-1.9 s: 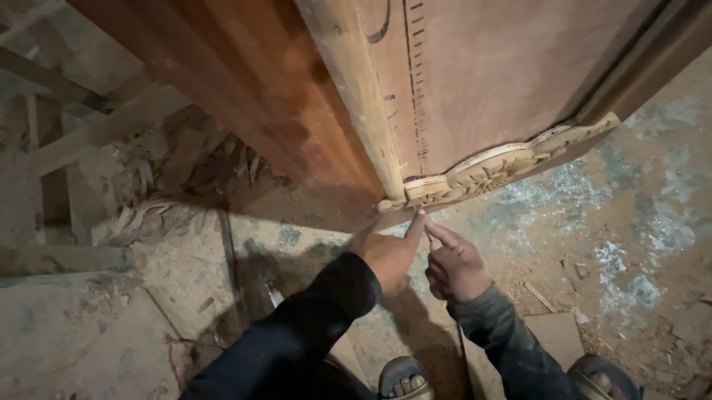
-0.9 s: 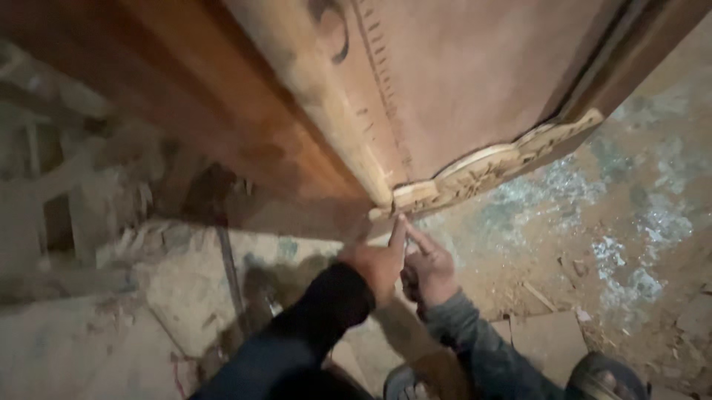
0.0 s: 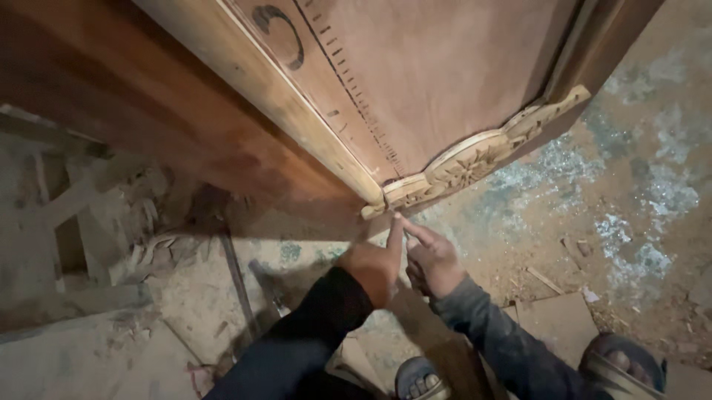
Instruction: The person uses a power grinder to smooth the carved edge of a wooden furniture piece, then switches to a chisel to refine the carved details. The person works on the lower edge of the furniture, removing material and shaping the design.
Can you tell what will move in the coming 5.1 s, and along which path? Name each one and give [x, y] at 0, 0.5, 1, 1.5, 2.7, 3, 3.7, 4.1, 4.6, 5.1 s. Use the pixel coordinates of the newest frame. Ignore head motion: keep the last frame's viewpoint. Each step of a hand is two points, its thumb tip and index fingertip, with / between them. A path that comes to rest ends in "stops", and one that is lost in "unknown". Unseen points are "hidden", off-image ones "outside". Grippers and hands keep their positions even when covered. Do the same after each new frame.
slim metal chisel: [404, 236] [407, 232] [408, 219] [406, 220] [416, 215] [416, 212] [416, 208] [414, 218] [413, 213] [415, 212]
left hand: [390, 276]/[390, 215] [400, 266]/[397, 210] [399, 275]/[398, 205] [393, 262]/[396, 209] [403, 266]/[411, 203] [405, 264]/[416, 200] [402, 261]/[411, 198] [399, 260]/[408, 201] [411, 273]/[405, 199] [407, 256]/[409, 194]
right hand: [410, 244]/[397, 222] [415, 244]/[400, 224] [416, 245]/[412, 219] [416, 245]/[408, 217] [425, 238]/[420, 218] [427, 236]/[421, 217] [425, 233]/[421, 213] [428, 241]/[420, 218] [423, 236]/[415, 214] [431, 237]/[421, 216]

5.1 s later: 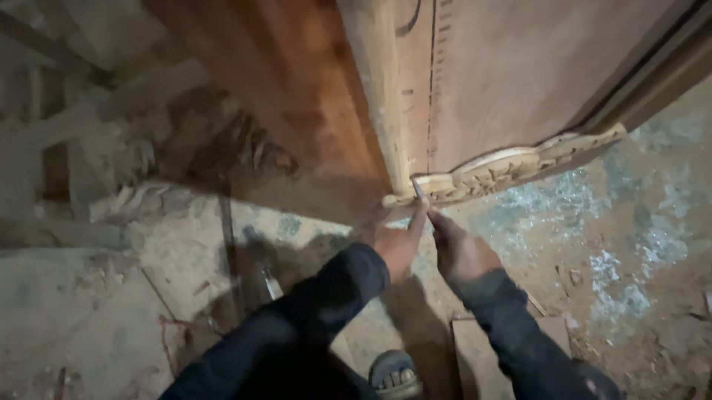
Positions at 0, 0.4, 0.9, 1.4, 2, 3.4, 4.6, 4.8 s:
slim metal chisel: [429, 211] [429, 214] [432, 210] [433, 209] [429, 211] [426, 216] [425, 229] [425, 229]
left hand: [410, 252]/[429, 193] [407, 260]/[418, 200] [408, 242]/[426, 200] [404, 253]/[424, 202] [408, 254]/[424, 195] [402, 257]/[417, 199] [400, 262]/[413, 210] [407, 265]/[419, 204]
right hand: [441, 239]/[434, 217] [437, 235]/[431, 214] [440, 233]/[436, 214] [441, 235]/[439, 214] [439, 231]/[434, 212] [436, 236]/[432, 215] [428, 249]/[417, 223] [431, 245]/[422, 229]

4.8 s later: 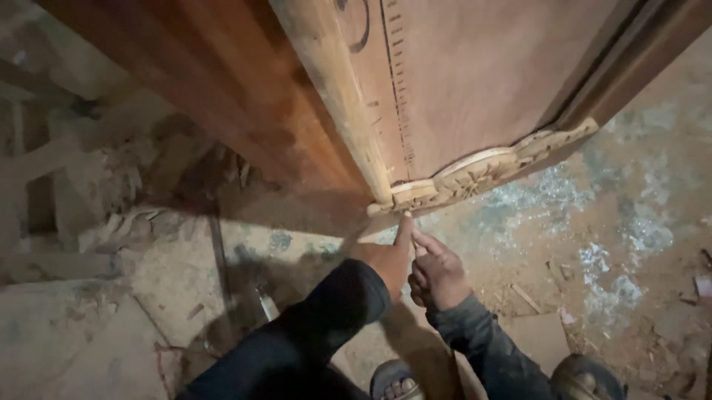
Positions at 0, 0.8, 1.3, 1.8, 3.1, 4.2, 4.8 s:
left hand: [397, 272]/[405, 210] [383, 282]/[395, 217] [388, 270]/[398, 209] [391, 257]/[406, 211] [386, 261]/[397, 209] [390, 288]/[403, 220] [397, 281]/[410, 214]
right hand: [420, 250]/[411, 235] [412, 250]/[404, 227] [411, 247]/[401, 227] [404, 258]/[396, 228] [410, 245]/[402, 223] [423, 257]/[421, 233] [428, 245]/[427, 224]

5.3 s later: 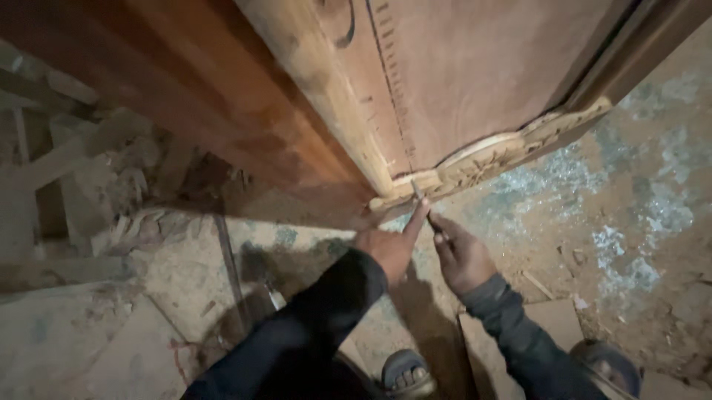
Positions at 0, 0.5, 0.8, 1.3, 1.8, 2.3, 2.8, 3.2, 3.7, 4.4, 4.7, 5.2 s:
left hand: [404, 265]/[421, 199] [398, 261]/[417, 199] [401, 264]/[423, 198] [400, 256]/[421, 198] [404, 268]/[423, 203] [401, 266]/[419, 200] [400, 250]/[421, 198] [403, 245]/[427, 190] [407, 270]/[425, 200] [411, 271]/[426, 201] [409, 271]/[426, 200] [406, 256]/[432, 195]

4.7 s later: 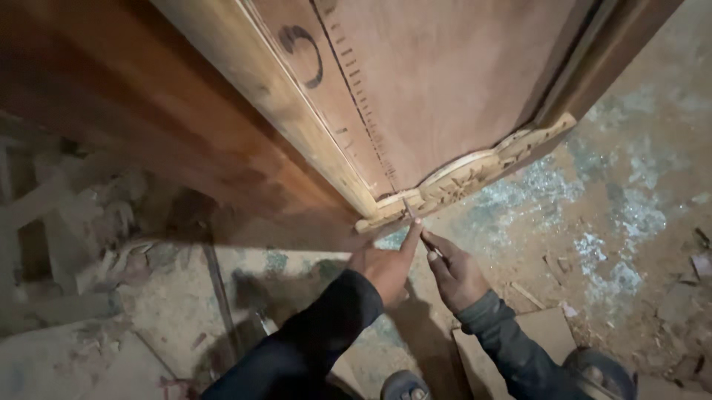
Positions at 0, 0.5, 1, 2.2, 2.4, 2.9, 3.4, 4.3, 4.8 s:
slim metal chisel: [421, 231] [425, 222] [426, 230] [431, 224] [430, 221] [435, 228] [431, 221] [425, 224] [431, 221]
left hand: [400, 288]/[411, 217] [396, 273]/[417, 211] [403, 283]/[417, 217] [404, 280]/[422, 214] [406, 276]/[421, 210] [405, 288]/[422, 218] [402, 263]/[422, 209] [404, 273]/[414, 209] [410, 276]/[421, 209]
right hand: [432, 250]/[427, 229] [433, 244]/[428, 226] [436, 248]/[432, 227] [441, 244]/[436, 225] [440, 243]/[434, 224] [443, 246]/[438, 225] [441, 239]/[438, 220] [431, 249]/[430, 223] [439, 243]/[437, 222]

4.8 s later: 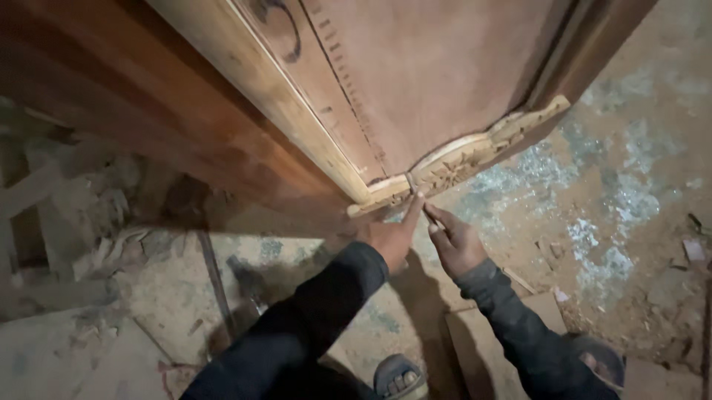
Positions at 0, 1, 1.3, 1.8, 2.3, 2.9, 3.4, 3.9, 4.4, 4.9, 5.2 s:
left hand: [404, 262]/[415, 195] [402, 254]/[416, 197] [402, 250]/[418, 196] [400, 259]/[422, 202] [399, 264]/[421, 204] [392, 252]/[416, 199] [390, 267]/[415, 206] [400, 244]/[421, 186] [390, 264]/[413, 202] [392, 263]/[417, 196] [390, 269]/[412, 198]

